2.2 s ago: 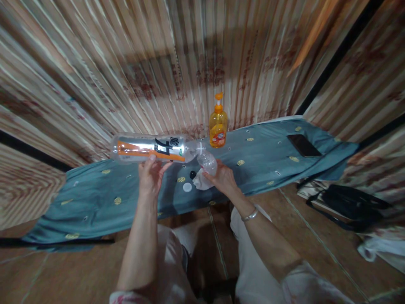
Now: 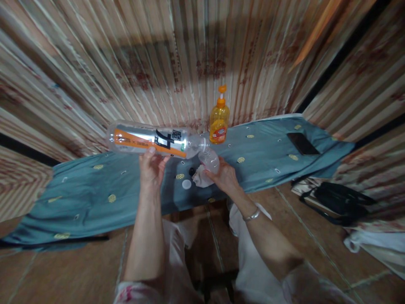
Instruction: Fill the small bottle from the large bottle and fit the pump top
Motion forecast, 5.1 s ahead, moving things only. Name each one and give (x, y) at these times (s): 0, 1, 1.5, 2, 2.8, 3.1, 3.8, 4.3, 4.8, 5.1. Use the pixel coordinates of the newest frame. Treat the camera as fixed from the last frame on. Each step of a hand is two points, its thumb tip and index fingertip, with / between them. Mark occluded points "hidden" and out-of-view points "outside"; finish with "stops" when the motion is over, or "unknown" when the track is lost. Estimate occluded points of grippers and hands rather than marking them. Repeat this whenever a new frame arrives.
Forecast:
large clear bottle with silver and orange label: (154, 141) (153, 141) (153, 141) (153, 140) (151, 141) (150, 142) (148, 142) stops
left hand: (155, 147)/(155, 144) (154, 146)/(155, 144) (155, 146)/(156, 144) (154, 147)/(154, 144) (153, 147)/(153, 143) (151, 147)/(152, 144) (150, 147)/(151, 146) (151, 148)/(151, 145) (148, 149)/(148, 147) (149, 149)/(146, 142)

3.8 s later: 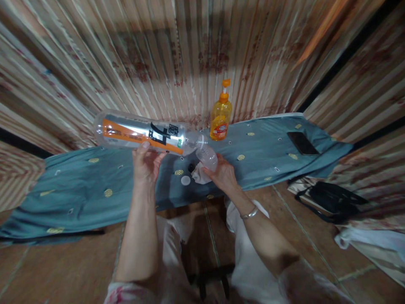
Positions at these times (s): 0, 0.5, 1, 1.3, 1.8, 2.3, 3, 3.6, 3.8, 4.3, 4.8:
large clear bottle with silver and orange label: (147, 135) (146, 135) (144, 136) (144, 136) (144, 136) (141, 136) (139, 138) stops
left hand: (149, 141)/(149, 140) (149, 142)/(149, 139) (147, 142)/(146, 140) (147, 143)/(144, 135) (146, 142)/(147, 138) (145, 143)/(146, 138) (143, 144)/(142, 133) (142, 145)/(144, 138) (142, 145)/(145, 139) (142, 145)/(145, 138) (141, 145)/(144, 142)

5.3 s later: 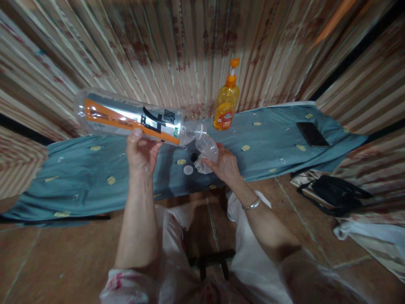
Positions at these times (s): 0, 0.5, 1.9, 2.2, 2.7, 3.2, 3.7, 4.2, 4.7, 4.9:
left hand: (142, 129)/(140, 117) (141, 130)/(143, 116) (141, 130)/(142, 119) (142, 130)/(143, 122) (141, 130)/(144, 125) (141, 130)/(144, 127) (141, 130)/(143, 128) (140, 131)/(143, 127) (140, 131)/(141, 126) (141, 131)/(140, 121)

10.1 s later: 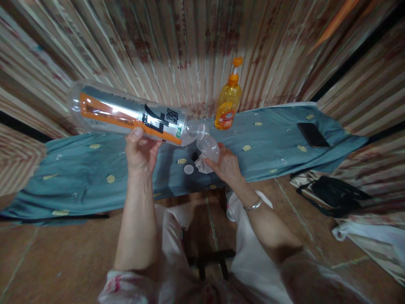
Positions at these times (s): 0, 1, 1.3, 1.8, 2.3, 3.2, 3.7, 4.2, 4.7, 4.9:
left hand: (144, 129)/(144, 127) (144, 128)/(143, 126) (145, 129)/(144, 126) (145, 128)/(142, 124) (145, 128)/(143, 125) (144, 128)/(144, 125) (145, 128)/(143, 124) (146, 128)/(144, 127) (146, 128)/(141, 124) (146, 128)/(141, 118)

